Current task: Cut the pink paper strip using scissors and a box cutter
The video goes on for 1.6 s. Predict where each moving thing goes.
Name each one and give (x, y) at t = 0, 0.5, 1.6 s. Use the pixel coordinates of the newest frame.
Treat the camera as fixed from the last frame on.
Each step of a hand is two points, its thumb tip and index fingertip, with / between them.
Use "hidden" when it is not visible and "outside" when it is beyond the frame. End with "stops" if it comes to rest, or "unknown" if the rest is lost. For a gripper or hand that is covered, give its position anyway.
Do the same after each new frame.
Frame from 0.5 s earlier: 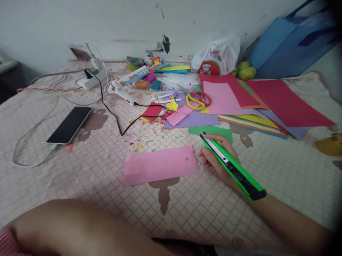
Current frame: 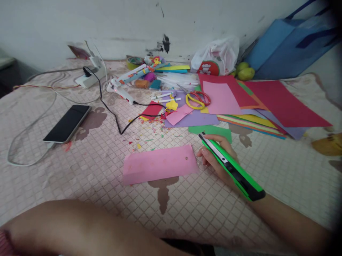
green and black box cutter: (232, 167) (227, 174) (237, 163)
right hand: (203, 150)/(205, 138) (198, 160)/(200, 146) (207, 151)/(202, 141)

